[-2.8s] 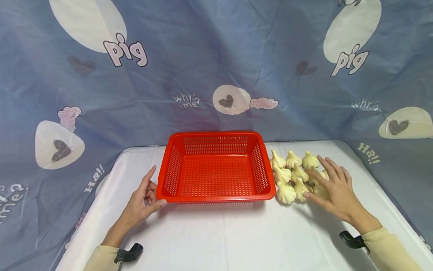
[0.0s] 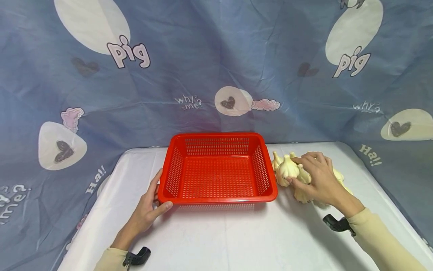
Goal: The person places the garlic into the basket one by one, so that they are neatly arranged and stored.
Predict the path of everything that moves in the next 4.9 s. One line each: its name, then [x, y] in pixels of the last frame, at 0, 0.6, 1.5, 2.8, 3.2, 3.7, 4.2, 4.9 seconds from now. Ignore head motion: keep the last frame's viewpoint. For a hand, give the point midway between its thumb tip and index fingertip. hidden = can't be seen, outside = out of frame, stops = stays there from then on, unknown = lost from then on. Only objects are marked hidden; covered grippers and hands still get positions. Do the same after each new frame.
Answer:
white garlic bulb: [288, 169] [277, 157] [253, 148] [223, 149] [214, 151] [206, 153] [197, 154] [193, 156]
right hand: [287, 170] [275, 160] [251, 151] [219, 151] [212, 153] [203, 154] [196, 155] [193, 158]

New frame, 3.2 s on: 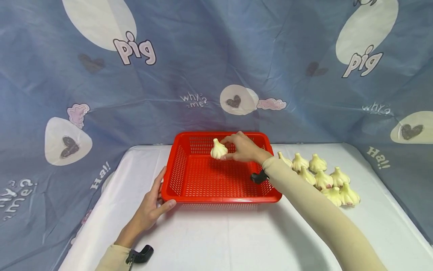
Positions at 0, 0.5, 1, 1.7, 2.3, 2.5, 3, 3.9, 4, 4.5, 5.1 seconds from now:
white garlic bulb: [219, 151] [210, 152] [201, 153] [197, 154] stops
right hand: [216, 152] [207, 153] [199, 153] [197, 157] [197, 158] [196, 157] [195, 155] [194, 155] [195, 154] [214, 150] [250, 156]

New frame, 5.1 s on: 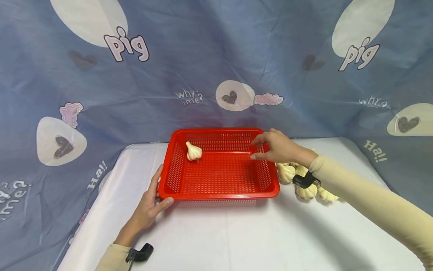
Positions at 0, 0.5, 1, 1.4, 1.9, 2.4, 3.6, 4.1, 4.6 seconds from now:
white garlic bulb: [306, 191] [306, 191] [306, 191] [306, 191] [305, 190] [305, 193] [300, 197] [300, 193] [296, 174]
right hand: [247, 152] [283, 166] [301, 183] [305, 193] [305, 195] [309, 199] [300, 201] [297, 194] [294, 175]

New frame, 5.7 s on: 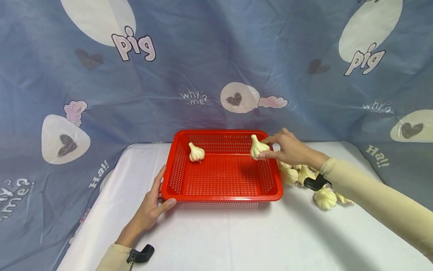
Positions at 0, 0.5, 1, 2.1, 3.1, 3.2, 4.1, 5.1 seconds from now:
white garlic bulb: [259, 150] [244, 145] [229, 144] [215, 146] [215, 153] stops
right hand: [256, 151] [240, 146] [225, 146] [211, 148] [215, 156] [215, 156] [214, 158] [219, 148]

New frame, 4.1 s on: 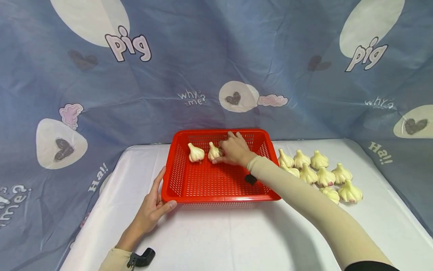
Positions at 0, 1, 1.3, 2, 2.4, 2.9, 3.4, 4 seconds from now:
right hand: [214, 159] [219, 149] [232, 145] [290, 156] [322, 186] [326, 198] stops

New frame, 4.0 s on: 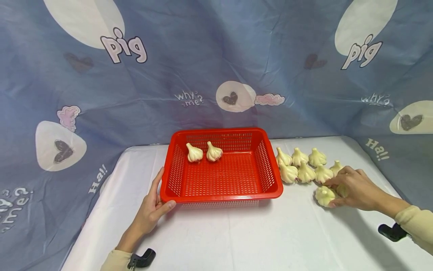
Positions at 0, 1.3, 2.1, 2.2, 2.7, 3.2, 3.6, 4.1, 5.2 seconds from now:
white garlic bulb: [325, 196] [313, 177] [286, 157] [282, 154] [263, 149] [246, 153] [243, 150] [236, 148] [231, 150]
right hand: [321, 196] [310, 176] [283, 156] [280, 154] [261, 149] [243, 151] [240, 148] [234, 147] [232, 154]

